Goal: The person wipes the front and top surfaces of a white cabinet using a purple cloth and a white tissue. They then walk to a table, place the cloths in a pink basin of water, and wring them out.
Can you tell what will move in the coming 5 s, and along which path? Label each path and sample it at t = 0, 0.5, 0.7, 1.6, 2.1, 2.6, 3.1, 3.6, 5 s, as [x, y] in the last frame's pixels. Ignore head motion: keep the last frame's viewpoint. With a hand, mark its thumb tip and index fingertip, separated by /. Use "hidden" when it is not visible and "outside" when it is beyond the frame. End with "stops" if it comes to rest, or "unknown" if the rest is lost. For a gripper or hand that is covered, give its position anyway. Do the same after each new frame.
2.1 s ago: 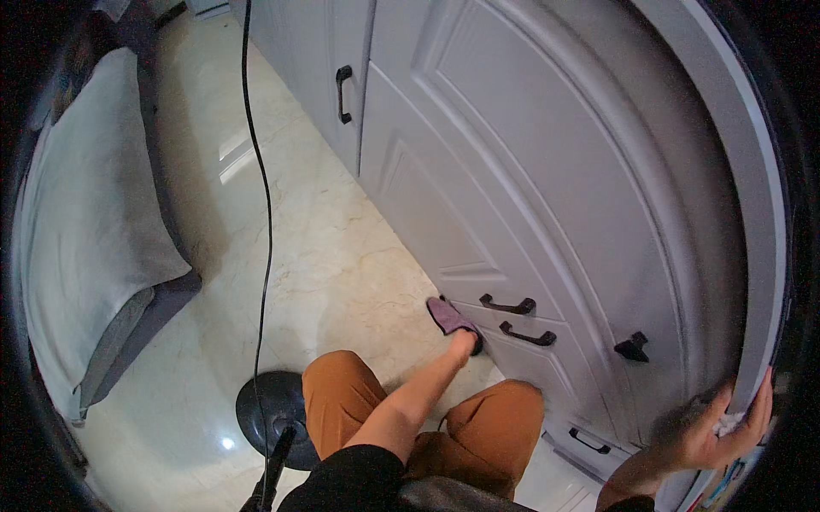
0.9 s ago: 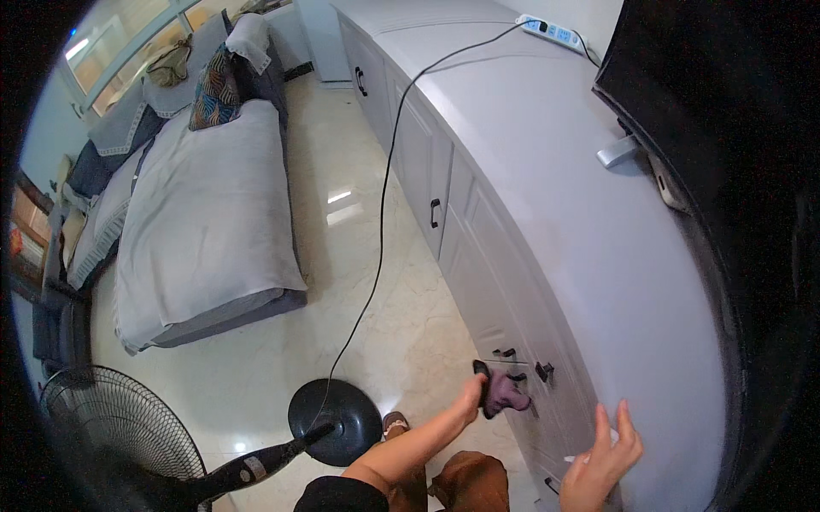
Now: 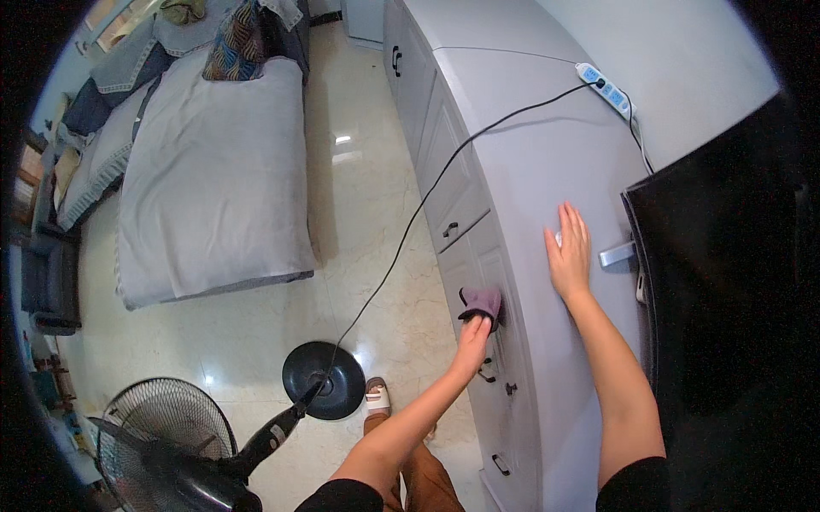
purple cloth with black trim: [480, 306] [455, 252] [471, 260] [474, 242] [488, 241] [492, 238] [483, 222] [476, 207] [375, 34]
crumpled white tissue: [559, 239] [555, 229] [557, 230] [558, 233] [556, 235] [557, 234] hidden hidden [478, 49]
left hand: [484, 319]/[487, 319] [468, 265]/[473, 269] [490, 269]/[493, 269] [486, 248]/[496, 265] [513, 266]/[513, 253] [508, 263]/[512, 242] [503, 249]/[503, 243] [473, 192]/[468, 206] [374, 33]/[368, 43]
right hand: [550, 235]/[561, 209] [547, 242]/[562, 211] [549, 244]/[562, 213] [549, 249]/[560, 221] [552, 254]/[562, 228] [554, 255]/[563, 224] [548, 242]/[549, 218] [520, 178]/[524, 158] [484, 69]/[509, 65]

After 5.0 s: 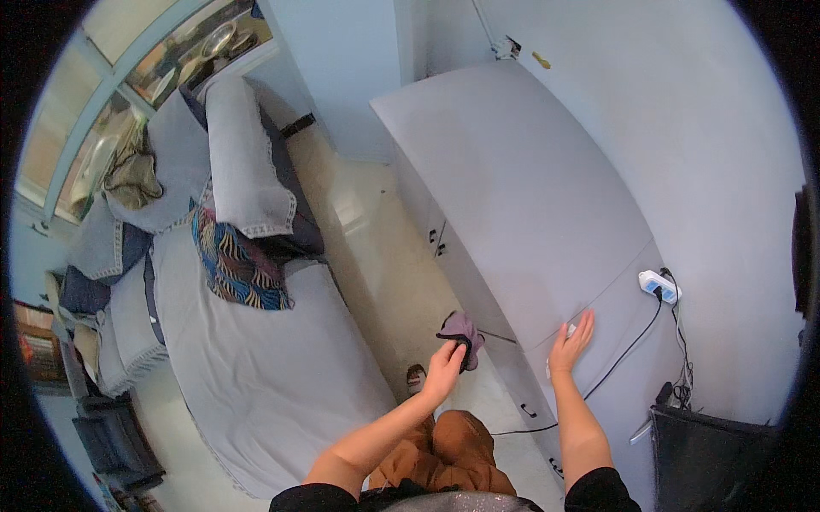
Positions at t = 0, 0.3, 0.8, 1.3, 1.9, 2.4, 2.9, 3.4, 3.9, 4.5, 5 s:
purple cloth with black trim: [461, 337] [470, 334] [498, 285] [501, 303] [438, 386] [540, 383] [536, 365] [540, 374] [553, 412] [541, 412] [501, 373]
left hand: [465, 345]/[460, 354] [476, 342]/[467, 346] [498, 283]/[500, 275] [485, 296]/[498, 297] [466, 330]/[472, 329] [540, 376]/[563, 383] stops
right hand: [565, 325]/[587, 312] [562, 325]/[586, 312] [586, 319]/[601, 308] [491, 327]/[524, 315] [454, 400]/[462, 390] [531, 381]/[544, 392] [531, 356]/[540, 363] [538, 367]/[546, 381] [555, 411]/[559, 424] [549, 412]/[551, 422] [507, 385]/[511, 384]

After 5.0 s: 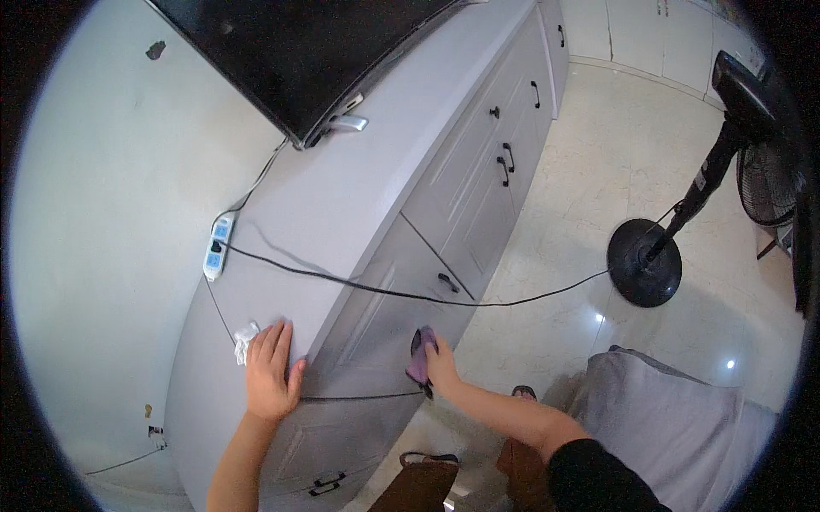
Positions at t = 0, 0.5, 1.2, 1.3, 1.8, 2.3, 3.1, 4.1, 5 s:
purple cloth with black trim: [420, 358] [410, 220] [454, 255] [444, 241] [429, 236] [442, 300] [445, 332] stops
left hand: [303, 360]/[288, 327] [382, 210]/[374, 178] [390, 208]/[379, 173] stops
right hand: [430, 341]/[431, 333] [411, 230]/[416, 220] [451, 248]/[455, 241] [441, 243]/[445, 235] [435, 247]/[438, 235] [447, 320]/[449, 306] [446, 328]/[449, 326] [438, 325]/[443, 322] [439, 322]/[442, 319]

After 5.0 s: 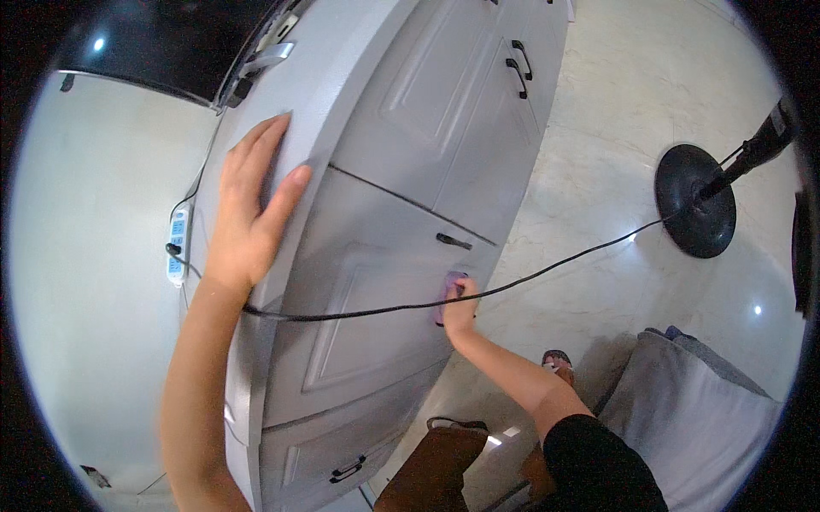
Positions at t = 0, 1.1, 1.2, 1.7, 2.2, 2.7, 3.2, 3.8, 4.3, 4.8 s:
purple cloth with black trim: [452, 294] [424, 329] [378, 339] [457, 315] [462, 309] [454, 306] [433, 307] [438, 318] [428, 323] [444, 322]
left hand: [307, 173]/[286, 121] [260, 359]/[225, 304] [252, 359]/[222, 305] [246, 371]/[218, 300] unknown
right hand: [448, 288]/[452, 284] [407, 336]/[416, 321] [365, 357]/[374, 341] [461, 304]/[462, 302] [462, 300]/[466, 298] [450, 303]/[456, 298] [438, 304]/[444, 300] [444, 312]/[448, 309] [436, 318]/[440, 315] [452, 311]/[457, 307]

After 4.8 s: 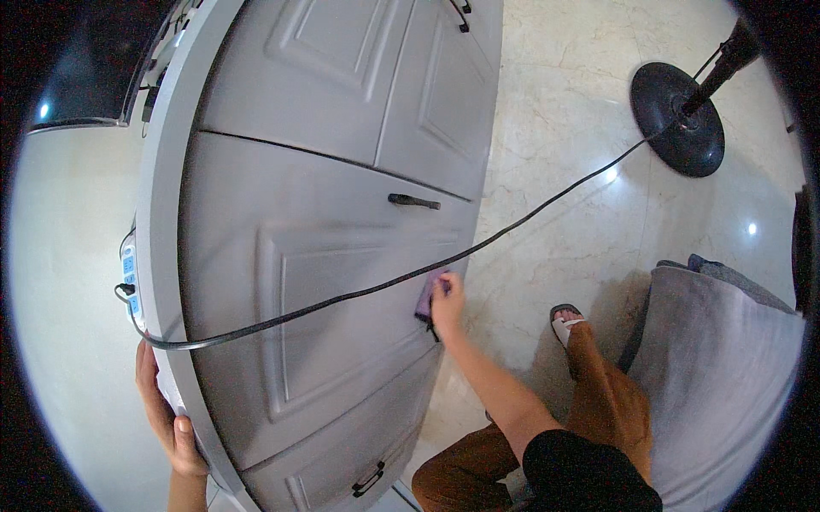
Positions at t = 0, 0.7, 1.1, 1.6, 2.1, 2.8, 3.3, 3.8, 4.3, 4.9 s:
purple cloth with black trim: [430, 298] [458, 253] [472, 227] [463, 231] [462, 244] [462, 241] [472, 185] [463, 196] [460, 214] [475, 188]
left hand: [180, 421]/[148, 346] [177, 416]/[145, 342] [168, 421]/[134, 359] [153, 417]/[124, 358] [168, 425]/[133, 355] [173, 429]/[135, 354] [177, 436]/[136, 366] unknown
right hand: [437, 284]/[441, 279] [456, 245]/[459, 238] [464, 224]/[462, 219] [463, 224]/[464, 222] [462, 237]/[462, 234] [455, 231]/[458, 220] [459, 188]/[459, 180] [461, 188]/[461, 184] [460, 204]/[462, 202] [478, 178]/[478, 170]

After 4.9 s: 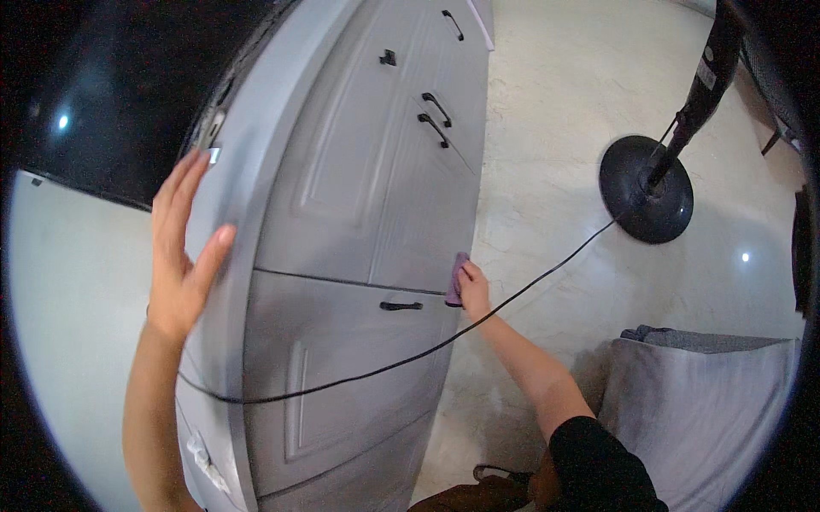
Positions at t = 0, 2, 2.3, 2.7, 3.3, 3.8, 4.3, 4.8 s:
purple cloth with black trim: [457, 279] [461, 236] [457, 275] [463, 245] [458, 268] [458, 300] [445, 365] [430, 411]
left hand: [227, 240]/[203, 170] [248, 208]/[213, 148] [246, 207]/[211, 149] [241, 210]/[210, 149] [256, 204]/[224, 143] [253, 195]/[232, 142] [259, 185]/[245, 135] [171, 172]/[182, 145]
right hand: [459, 270]/[460, 263] [453, 237]/[457, 230] [454, 270]/[458, 261] [458, 249]/[461, 242] [455, 274]/[457, 263] [452, 302]/[456, 293] [442, 365]/[439, 362] [427, 399]/[424, 397]

